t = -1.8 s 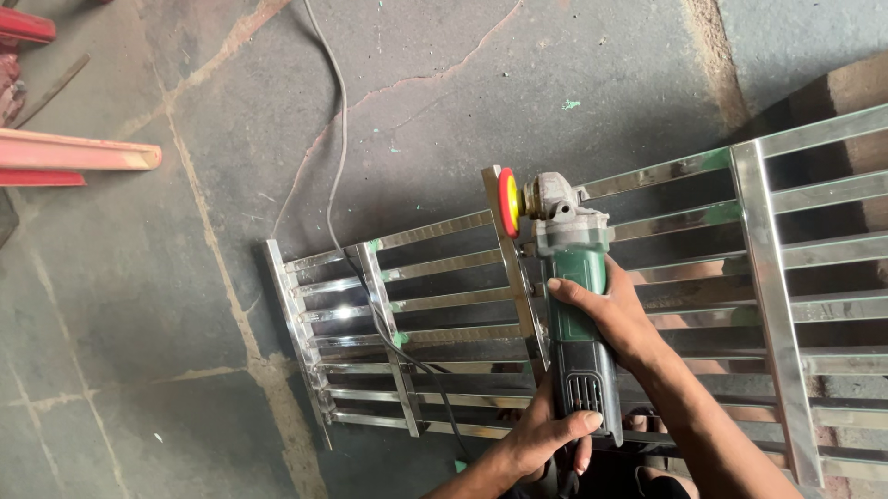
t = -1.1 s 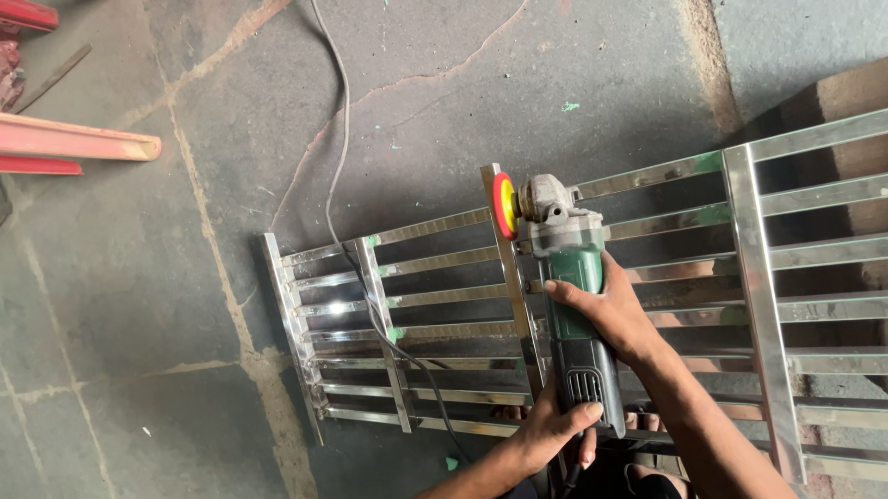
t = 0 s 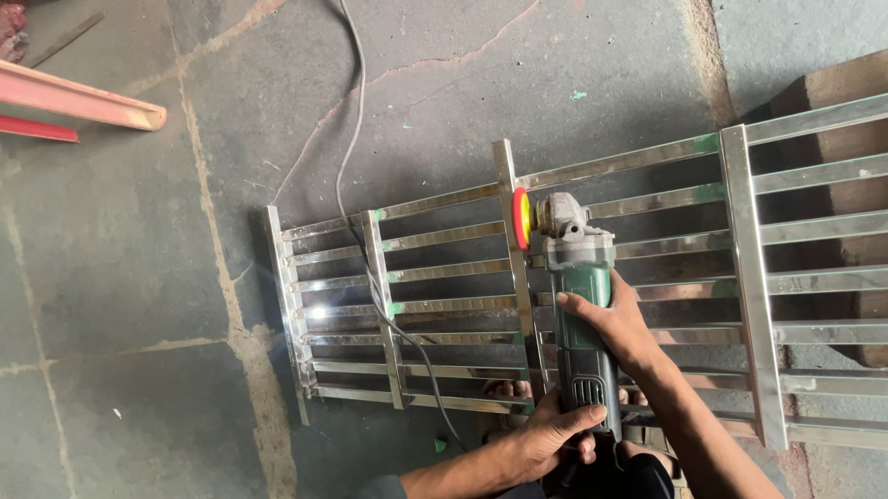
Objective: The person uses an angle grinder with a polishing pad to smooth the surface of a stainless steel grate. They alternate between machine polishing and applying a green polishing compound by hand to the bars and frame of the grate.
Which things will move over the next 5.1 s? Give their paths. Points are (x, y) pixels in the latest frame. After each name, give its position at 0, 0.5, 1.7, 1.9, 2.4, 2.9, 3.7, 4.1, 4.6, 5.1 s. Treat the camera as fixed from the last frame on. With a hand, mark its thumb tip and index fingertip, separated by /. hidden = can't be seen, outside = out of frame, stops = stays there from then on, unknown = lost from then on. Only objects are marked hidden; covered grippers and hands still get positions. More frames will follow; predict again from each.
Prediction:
green angle grinder with red polishing pad: (583, 294) (584, 283) (594, 273) (593, 297) (529, 280) (512, 287) (487, 264) (490, 242) (485, 288) (415, 312)
left hand: (602, 408)/(609, 394) (605, 407)/(609, 392) (593, 411)/(589, 389) (581, 387)/(591, 375) (529, 344)/(583, 324) (533, 354)/(584, 357) (559, 359)/(582, 363) (561, 359)/(581, 372) (552, 389)/(566, 414) (464, 426)/(467, 449)
right hand: (565, 299)/(577, 280) (562, 298)/(576, 275) (564, 285)/(573, 263) (554, 316)/(582, 282) (512, 339)/(568, 266) (545, 352)/(607, 281) (567, 336)/(584, 260) (551, 308)/(590, 238) (508, 347)/(549, 275) (471, 386)/(477, 330)

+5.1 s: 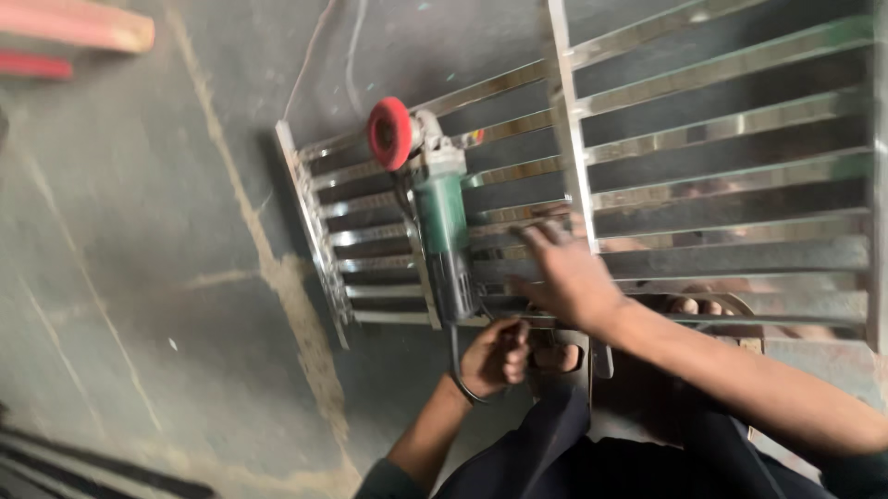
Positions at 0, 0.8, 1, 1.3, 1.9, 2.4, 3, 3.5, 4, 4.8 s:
green angle grinder with red polishing pad: (440, 208) (440, 208) (440, 208) (440, 208) (418, 239) (436, 260) (323, 267) (337, 259) (335, 276) (339, 289)
small green polishing compound piece: (487, 342) (487, 342) (474, 370) (427, 368) (611, 294) (633, 284) (720, 285) (689, 224) (583, 128) (555, 91)
left hand: (509, 319)/(515, 340) (465, 369)/(439, 368) (462, 367)/(442, 364) (417, 358)/(399, 356) (436, 242)/(379, 245) (447, 269)/(406, 259) (353, 275)/(307, 275) (365, 265)/(323, 270) (366, 272)/(324, 281) (370, 281)/(329, 289)

